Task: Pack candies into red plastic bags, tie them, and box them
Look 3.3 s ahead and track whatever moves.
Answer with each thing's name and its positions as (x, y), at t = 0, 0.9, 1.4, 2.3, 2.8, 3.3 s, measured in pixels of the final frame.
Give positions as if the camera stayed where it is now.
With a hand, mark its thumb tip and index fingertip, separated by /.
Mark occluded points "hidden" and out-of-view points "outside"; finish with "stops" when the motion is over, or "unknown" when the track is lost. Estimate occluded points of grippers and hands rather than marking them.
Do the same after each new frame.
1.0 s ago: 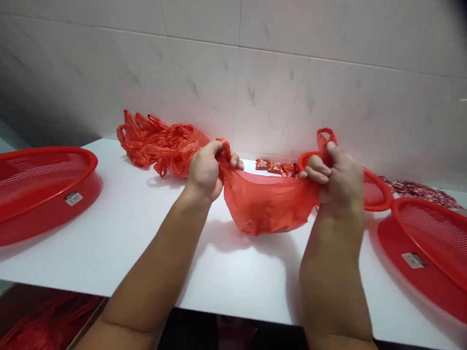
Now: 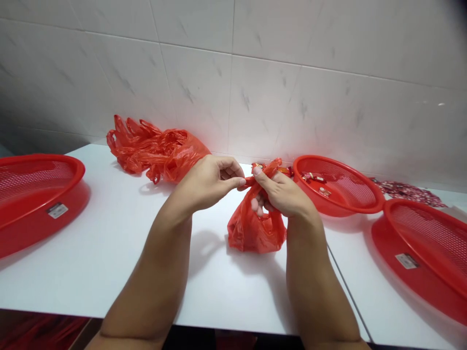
red plastic bag: (255, 226) (237, 220) (237, 219) (247, 232) (259, 195) hidden
left hand: (251, 184)/(245, 185) (249, 170)/(251, 164) (233, 180)/(229, 180) (277, 185)/(278, 183) outside unknown
right hand: (251, 165)/(249, 193) (257, 181)/(238, 182) (257, 167)/(248, 183) (261, 175)/(262, 197) (216, 200)/(217, 216) (195, 225)/(194, 228)

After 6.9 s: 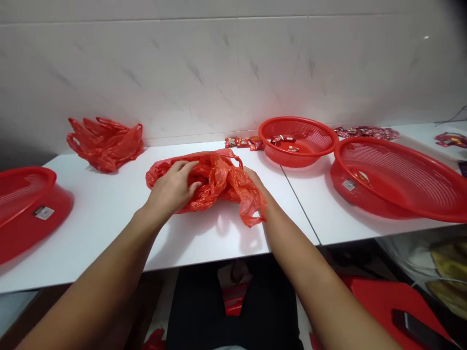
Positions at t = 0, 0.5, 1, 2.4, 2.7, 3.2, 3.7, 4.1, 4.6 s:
red bag stuffed with plastic bags: (204, 180) (190, 162) (175, 145) stops
red plastic bag: hidden hidden (232, 187) (220, 168) (215, 174) (228, 164) (213, 166) (215, 169) (210, 175)
crumpled red plastic bag: (171, 165) (177, 127) (119, 146) stops
left hand: (198, 182)/(198, 169) (130, 115)/(141, 117) (214, 190)/(222, 189) (188, 174)/(182, 166) (215, 189)/(220, 178) (198, 183)/(191, 177) (205, 189)/(205, 181) (197, 184)/(202, 180) (187, 173)/(187, 172)

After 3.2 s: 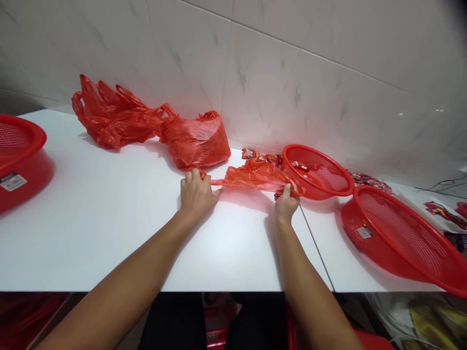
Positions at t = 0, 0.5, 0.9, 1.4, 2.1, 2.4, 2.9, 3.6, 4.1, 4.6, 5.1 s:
red plastic bag: (255, 177) (247, 176) (247, 179) (240, 184) (239, 187) (235, 193) (233, 197) (237, 206) (236, 202) (237, 197) (238, 191)
small round red basket: (317, 172) (317, 172) (317, 172) (317, 172) (317, 172) (317, 172) (307, 161) (247, 137) (251, 135) (251, 134) (318, 165)
bunch of wrapped candies: (301, 168) (301, 168) (301, 168) (301, 168) (301, 168) (301, 168) (291, 161) (234, 166) (250, 168) (241, 194) (241, 194)
left hand: (219, 188)/(212, 179) (233, 199)/(238, 191) (222, 190)/(230, 187) (216, 175)/(216, 174) (232, 195)/(231, 190) (228, 200)/(219, 188) (232, 212)/(220, 197) (235, 216)/(231, 192) (226, 208)/(224, 182) unknown
right hand: (288, 183)/(284, 181) (256, 188)/(277, 171) (262, 187)/(281, 169) (259, 186)/(275, 179) (264, 187)/(268, 193) (322, 183)/(308, 190) (303, 185)/(298, 181) (265, 187)/(263, 185) (270, 188)/(268, 185) (279, 185)/(278, 177) (299, 186)/(298, 185)

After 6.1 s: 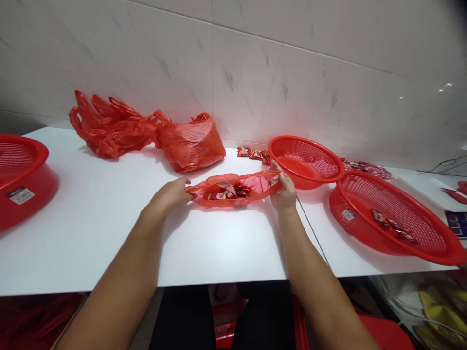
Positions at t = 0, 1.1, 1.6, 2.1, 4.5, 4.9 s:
red bag stuffed with plastic bags: (191, 143) (191, 143) (191, 143) (191, 143) (220, 161) (240, 136)
red plastic bag: (232, 190) (248, 247) (231, 250) (223, 244) hidden hidden
bunch of wrapped candies: (228, 193) (249, 268) hidden hidden hidden hidden
left hand: (197, 198)/(192, 185) (240, 204)/(230, 210) (241, 227)/(241, 212) (208, 196)/(200, 212) (221, 166)/(216, 148) (196, 26)/(201, 28)
right hand: (280, 173)/(277, 181) (237, 174)/(238, 201) (240, 214)/(233, 218) (247, 204)/(236, 202) (224, 186)/(228, 175) (235, 174)/(233, 165)

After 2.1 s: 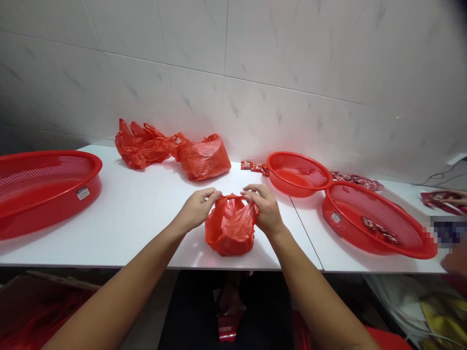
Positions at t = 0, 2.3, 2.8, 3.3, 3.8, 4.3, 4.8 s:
red bag stuffed with plastic bags: (204, 157) (228, 169) (244, 150) (236, 154) (227, 157) (223, 147) (223, 147)
red plastic bag: hidden hidden (223, 98) (237, 118) (221, 78) (221, 183) (231, 175)
left hand: (220, 190)/(214, 204) (229, 173)/(226, 160) (219, 89)/(221, 88) (231, 97)/(232, 103) (196, 60)/(198, 62) (211, 188)/(211, 183) (224, 183)/(220, 183)
right hand: (248, 197)/(240, 197) (231, 190)/(234, 182) (240, 180)/(239, 174) unknown

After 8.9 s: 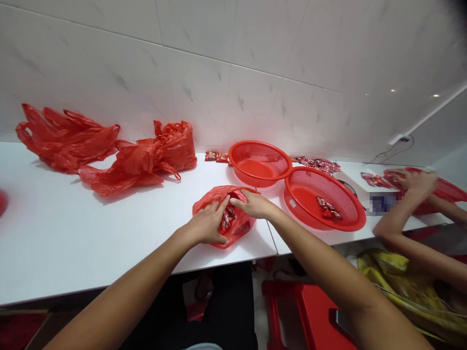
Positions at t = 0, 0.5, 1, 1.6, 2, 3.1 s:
red plastic bag: (223, 216) (224, 211) (224, 211) (216, 218) (207, 221) (177, 189)
bunch of wrapped candies: (228, 216) (228, 216) (233, 209) (221, 226) (212, 222) hidden
left hand: (225, 242)/(229, 198) (254, 268)/(261, 251) (239, 233)/(245, 222) (194, 244)/(194, 240) (199, 239)/(192, 239) (158, 163)/(149, 165)
right hand: (229, 201)/(235, 197) (299, 189)/(300, 186) (297, 183)/(302, 186) (249, 221)/(252, 217) (242, 204)/(241, 209) (171, 150)/(186, 140)

